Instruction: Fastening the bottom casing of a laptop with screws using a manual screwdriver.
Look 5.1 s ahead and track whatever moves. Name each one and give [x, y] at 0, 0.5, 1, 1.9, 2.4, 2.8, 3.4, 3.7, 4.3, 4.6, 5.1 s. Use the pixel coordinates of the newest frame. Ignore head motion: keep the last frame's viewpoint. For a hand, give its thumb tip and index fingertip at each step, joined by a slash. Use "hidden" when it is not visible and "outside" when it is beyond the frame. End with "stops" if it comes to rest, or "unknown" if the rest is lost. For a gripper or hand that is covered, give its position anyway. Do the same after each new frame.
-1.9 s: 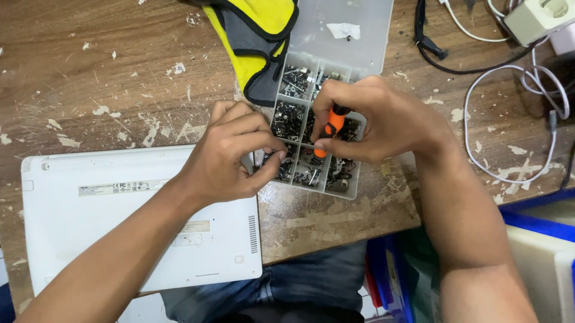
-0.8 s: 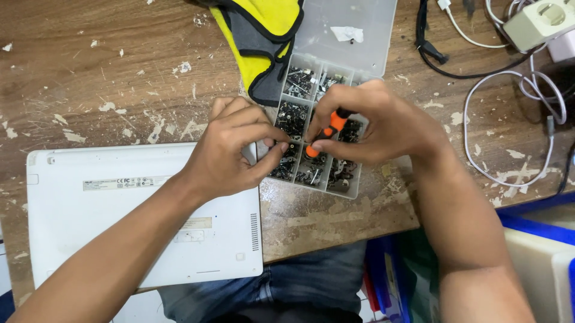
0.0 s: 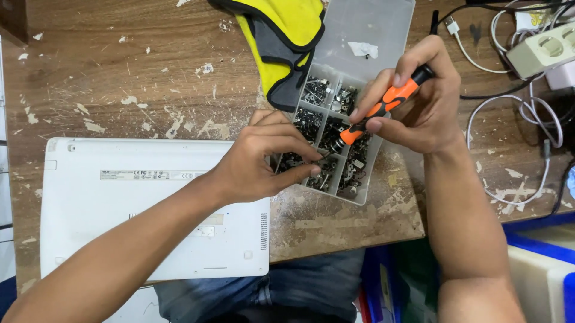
orange and black screwdriver: [377, 112] [378, 111] [377, 111] [325, 108] [293, 106] [288, 105] [293, 100] [289, 102] [282, 107] [274, 111] [274, 108]
small black screw: [321, 160] [320, 159] [319, 159] [281, 137] [261, 146] hidden hidden hidden [257, 143] [254, 143] [259, 144]
left hand: [321, 172]/[319, 160] [322, 174]/[316, 161] [322, 175]/[316, 159] [288, 153]/[280, 139] [250, 139]/[260, 138] [264, 145]/[265, 150] [266, 149]/[264, 146] [266, 147]/[266, 142] [256, 142]/[269, 142] [256, 143]/[268, 144] [251, 125]/[272, 101]
right hand: [367, 124]/[400, 84] [366, 123]/[399, 86] [365, 124]/[399, 87] [313, 123]/[348, 72] [285, 125]/[305, 71] [282, 126]/[299, 74] [286, 120]/[308, 64] [285, 121]/[302, 70] [280, 124]/[287, 75] [281, 128]/[277, 84] [274, 124]/[274, 68]

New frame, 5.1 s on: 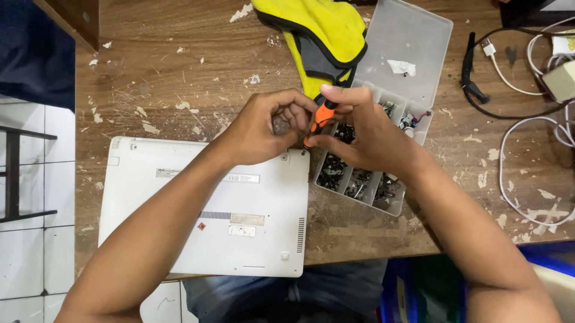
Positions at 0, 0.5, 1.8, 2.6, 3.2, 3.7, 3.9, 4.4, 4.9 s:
left hand: [295, 134]/[317, 113] [281, 112]/[307, 89] [282, 101]/[306, 91] [287, 104]/[310, 99] stops
right hand: [318, 135]/[325, 85] [315, 133]/[316, 82] [313, 136]/[314, 85] [303, 143]/[332, 93] [309, 134]/[331, 88] [310, 143]/[318, 98] [302, 145]/[323, 96] [313, 138]/[319, 96] [303, 137]/[325, 83]

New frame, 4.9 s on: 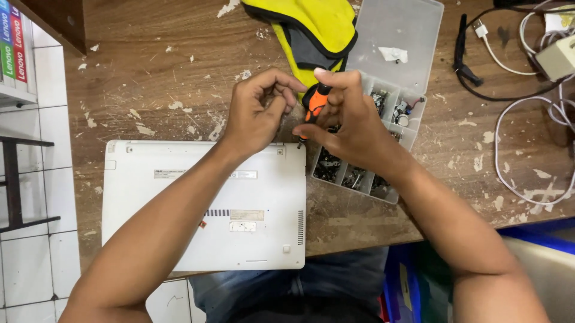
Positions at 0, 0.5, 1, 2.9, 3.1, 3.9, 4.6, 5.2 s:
orange and black screwdriver: [314, 108] [312, 111] [320, 116] [316, 145] [331, 125] [387, 88] [393, 93] [378, 105]
white laptop: [205, 205] [205, 205] [211, 209] hidden [209, 156] [209, 205] [202, 204] [202, 204]
small black screw: [299, 146] [283, 159] hidden [258, 310] [258, 310] [258, 310] hidden hidden
left hand: [283, 97]/[303, 93] [283, 96]/[305, 92] [283, 127]/[300, 107] unknown
right hand: [301, 131]/[320, 76] [306, 135]/[314, 86] [316, 133]/[332, 82] [309, 152]/[319, 128] [322, 128]/[336, 105] [376, 86]/[449, 31] [376, 95]/[421, 59] [359, 110]/[390, 76]

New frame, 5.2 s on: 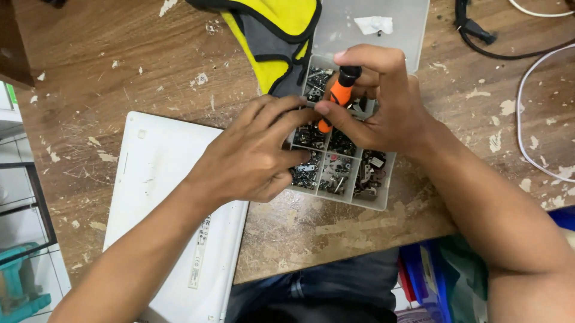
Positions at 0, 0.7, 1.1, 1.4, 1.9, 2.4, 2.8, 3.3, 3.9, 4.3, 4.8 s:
orange and black screwdriver: [338, 99] [335, 101] [346, 97] [340, 102] [346, 124] [358, 117] [369, 111] [383, 103] [380, 97] [383, 90] [381, 84]
left hand: [287, 166]/[299, 160] [281, 175]/[285, 166] [282, 173]/[300, 162] [281, 171]/[296, 164] [286, 176]/[308, 163] [285, 145]/[293, 157] [279, 137]/[292, 151] [331, 176]/[329, 148] [325, 168]/[324, 155] [325, 176]/[325, 154] [322, 162]/[315, 156]
right hand: [319, 106]/[343, 61] [318, 107]/[335, 66] [335, 96]/[355, 52] [327, 100]/[344, 63] [322, 134]/[327, 107] [314, 181]/[328, 174] [319, 172]/[322, 183] [369, 76]/[396, 72] [373, 64]/[399, 59] [375, 60]/[396, 56] [366, 57]/[392, 49]

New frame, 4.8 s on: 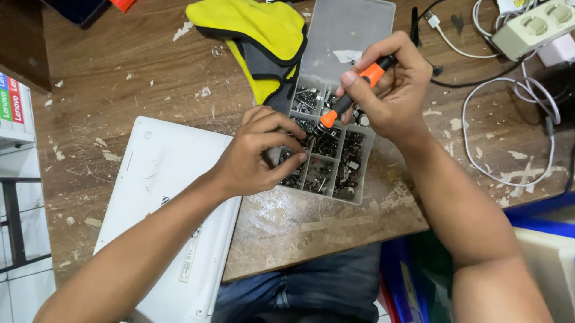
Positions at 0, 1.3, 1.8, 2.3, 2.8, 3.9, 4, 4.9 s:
orange and black screwdriver: [353, 92] [333, 94] [332, 97] [329, 100] [321, 100] [275, 124] [275, 123] [266, 133]
small black screw: [306, 149] [276, 103] [271, 106] [270, 106] [268, 108] [241, 150] [238, 148] [234, 151]
left hand: [308, 160]/[302, 155] [274, 117]/[278, 106] [268, 111]/[278, 106] [267, 110]/[277, 105] [267, 111]/[273, 101] [235, 149]/[236, 141] [236, 150]/[237, 144] [238, 151]/[241, 147]
right hand: [341, 72]/[360, 67] [319, 102]/[352, 87] [317, 107]/[349, 93] [312, 110]/[341, 101] [309, 102]/[325, 89] [269, 126]/[281, 97] [269, 125]/[280, 97] [263, 132]/[264, 112]

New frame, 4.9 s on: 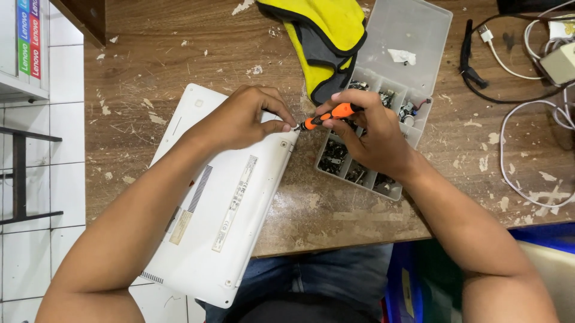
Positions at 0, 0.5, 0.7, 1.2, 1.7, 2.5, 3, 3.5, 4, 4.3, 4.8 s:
orange and black screwdriver: [329, 116] [338, 112] [350, 108] [400, 108] [398, 112] [381, 123] [382, 121] [373, 127] [374, 128] [393, 117] [371, 131]
left hand: [288, 131]/[292, 129] [293, 135]/[298, 128] [307, 136]/[306, 130] [331, 159]/[334, 152] [333, 171]/[342, 148] [333, 167]/[347, 151] [330, 166]/[331, 158] [326, 164]/[325, 160] [327, 165]/[331, 159] [327, 161]/[330, 156] [323, 162]/[333, 154]
right hand: [324, 115]/[333, 94] [331, 112]/[346, 87] [347, 114]/[366, 87] [386, 110]/[421, 78] [382, 109]/[416, 80] [361, 130]/[391, 100] [362, 126]/[395, 99] [352, 135]/[383, 107] [353, 134]/[382, 106] [372, 122]/[406, 94] [350, 136]/[380, 112]

